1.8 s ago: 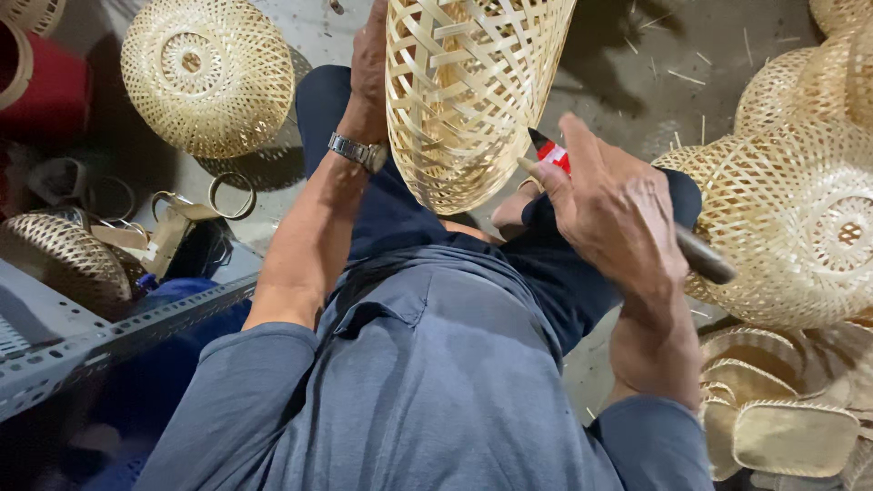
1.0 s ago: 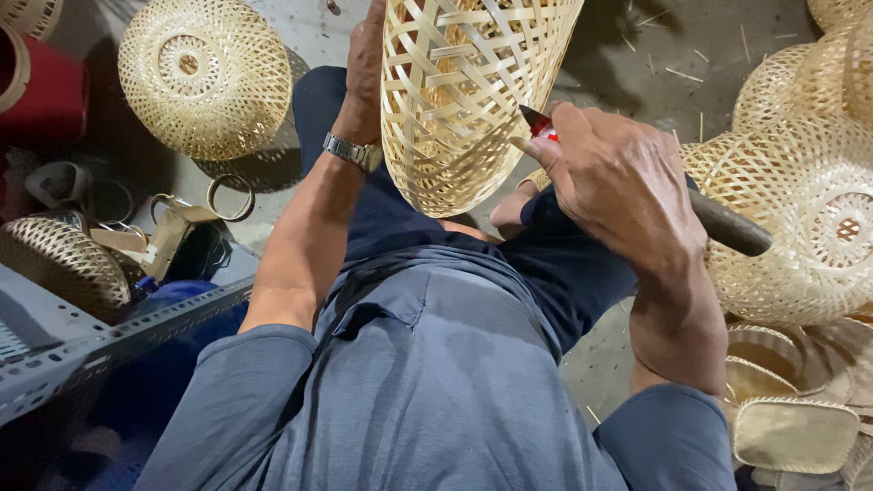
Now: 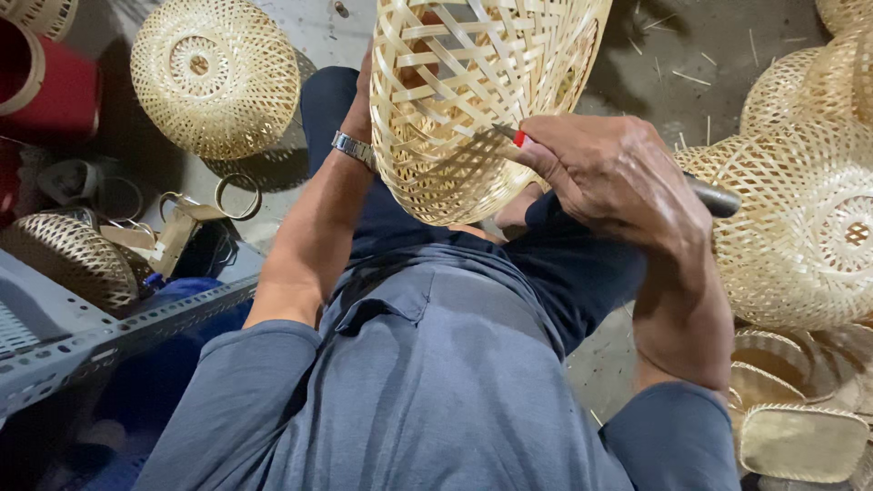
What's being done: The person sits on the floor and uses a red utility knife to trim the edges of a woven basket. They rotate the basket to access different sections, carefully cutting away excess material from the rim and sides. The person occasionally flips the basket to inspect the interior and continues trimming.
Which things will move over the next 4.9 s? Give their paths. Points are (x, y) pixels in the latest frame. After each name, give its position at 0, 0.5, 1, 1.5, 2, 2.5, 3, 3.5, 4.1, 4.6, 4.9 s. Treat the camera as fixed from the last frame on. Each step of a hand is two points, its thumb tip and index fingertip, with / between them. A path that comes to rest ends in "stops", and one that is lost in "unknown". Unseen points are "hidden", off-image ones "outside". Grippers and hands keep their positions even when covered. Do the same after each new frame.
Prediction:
round woven bamboo basket: (484, 82) (489, 92) (481, 98) (484, 90) (482, 77) (490, 77) (484, 75) (485, 74) (485, 70) (529, 80) (541, 80)
red utility knife with dark handle: (617, 166) (651, 158) (586, 183) (587, 173) (561, 167) (551, 159) (547, 160) (550, 168) (591, 156) (575, 174) hidden
left hand: (377, 37)/(418, 34) (428, 40)/(449, 18) (423, 36)/(445, 22) (424, 51)/(436, 21) (406, 32)/(430, 0) (401, 19)/(442, 30) (397, 25)/(439, 46) (397, 32)/(445, 39) (395, 39)/(440, 47) (447, 75)/(466, 78) (470, 80)/(483, 66)
right hand: (518, 148)/(533, 144) (520, 160)/(542, 165) (512, 151)/(535, 134) (585, 121)/(577, 114) (549, 134)/(568, 84) (519, 128)/(557, 68) (520, 129)/(548, 74) (530, 125)/(547, 86) (607, 78)/(577, 93) (611, 83)/(575, 69) (604, 95)/(582, 75)

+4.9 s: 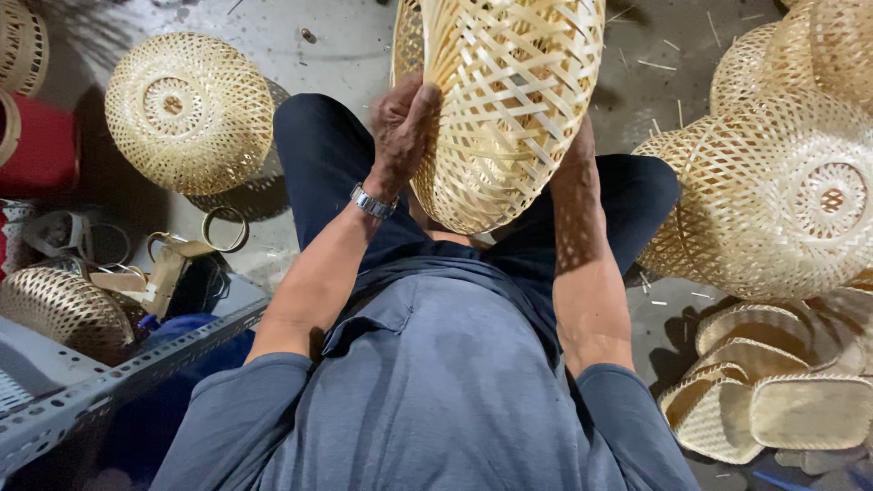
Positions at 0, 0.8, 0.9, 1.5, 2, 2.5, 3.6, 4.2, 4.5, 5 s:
round woven bamboo basket: (502, 82) (526, 83) (527, 83) (524, 84) (501, 100) (515, 78) (455, 23) (455, 26) (456, 25) outside
red utility knife with dark handle: hidden hidden hidden (574, 206) (575, 211) (540, 238) (573, 166) (570, 147) (571, 149) (579, 126)
left hand: (429, 90)/(441, 75) (454, 61)/(476, 56) (459, 61)/(478, 57) (486, 98)/(493, 59) (483, 97)/(492, 77) (466, 48)/(470, 73) (478, 65)/(470, 5) (455, 69)/(457, 14) (475, 99)/(442, 7) (465, 108)/(506, 63)
right hand: (567, 89)/(544, 71) (576, 103)/(555, 95) (574, 105)/(552, 98) (583, 107)/(559, 105) (613, 143)/(596, 164) (560, 178)/(555, 200) (557, 133)/(575, 106) (540, 104)/(569, 68) (547, 104)/(572, 72) (557, 67)/(639, 31)

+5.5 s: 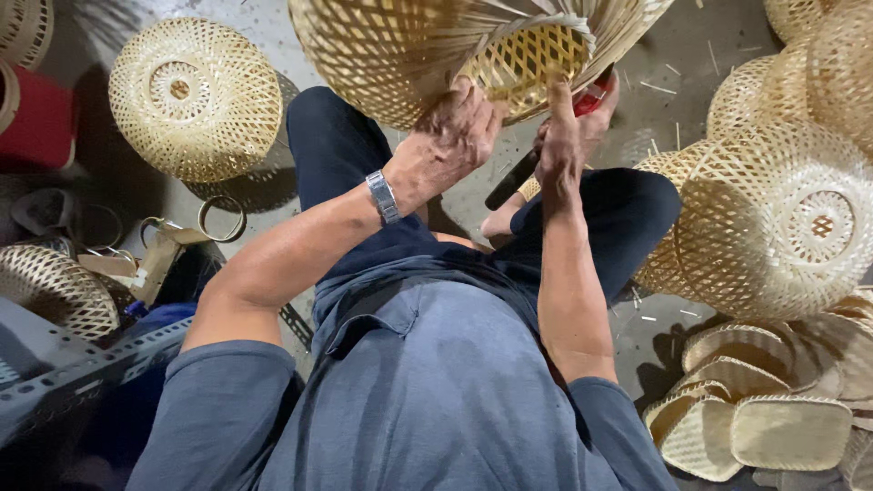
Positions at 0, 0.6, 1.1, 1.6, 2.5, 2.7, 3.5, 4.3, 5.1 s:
round woven bamboo basket: (480, 20) (435, 54) (435, 43) (465, 41) (510, 68) (496, 65) (504, 59) (518, 32) (478, 64)
red utility knife with dark handle: (557, 136) (544, 147) (555, 160) (583, 190) (632, 192) (629, 189) (641, 169) (603, 175) (525, 196)
left hand: (472, 128)/(485, 102) (470, 161)/(478, 146) (476, 25)/(485, 26) outside/(454, 8) outside outside/(447, 8) (484, 29)/outside (489, 42)/outside (423, 28)/(440, 31)
right hand: (555, 78)/(608, 61) (518, 99)/(588, 66) (529, 110)/(601, 78) (589, 142)/(607, 108) (579, 151)/(625, 88) (584, 153)/(600, 107) (572, 140)/(626, 69) (570, 142)/(609, 82) (503, 155)/(539, 112)

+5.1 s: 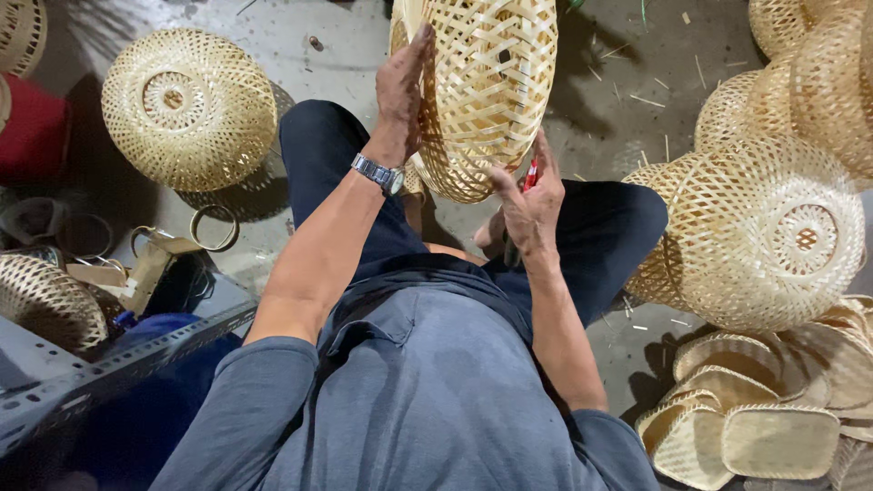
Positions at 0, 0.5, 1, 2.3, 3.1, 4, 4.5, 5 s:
round woven bamboo basket: (475, 75) (461, 61) (414, 14) outside outside (520, 1) (511, 44) (513, 46)
red utility knife with dark handle: (522, 205) (537, 200) hidden (612, 198) (509, 242) (605, 171) (631, 149) (624, 152)
left hand: (421, 40)/(438, 42) (453, 70)/(450, 53) (457, 96)/(437, 79) (492, 91)/(475, 81) outside unknown
right hand: (500, 164)/(535, 122) (544, 125)/(583, 79) (536, 113)/(579, 76) (656, 136)/(636, 103) (522, 187)/(517, 196) (600, 123)/(622, 92) (567, 121)/(606, 60) (553, 133)/(599, 79)

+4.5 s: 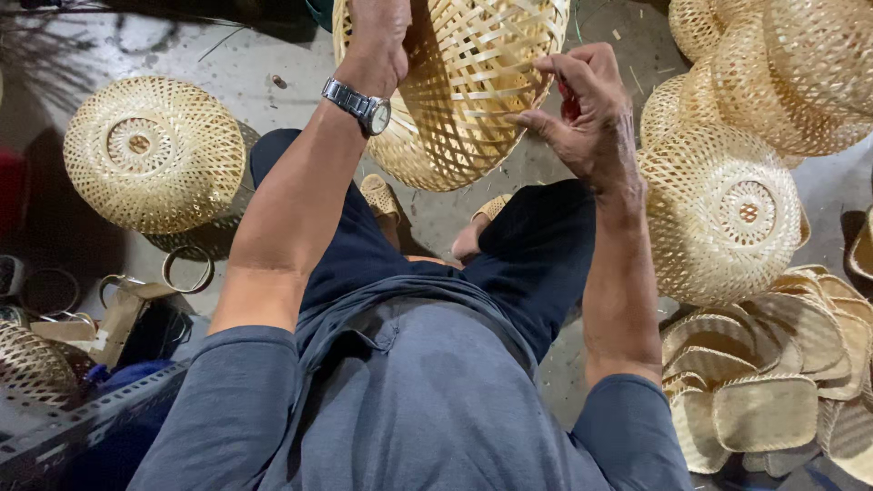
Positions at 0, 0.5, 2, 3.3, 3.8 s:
round woven bamboo basket: (453, 57) (457, 62) (478, 64) (475, 71) (476, 76)
right hand: (515, 120)/(539, 61) (503, 131)/(536, 78) (504, 140)/(558, 90) (504, 156)/(559, 90) (495, 162)/(539, 91)

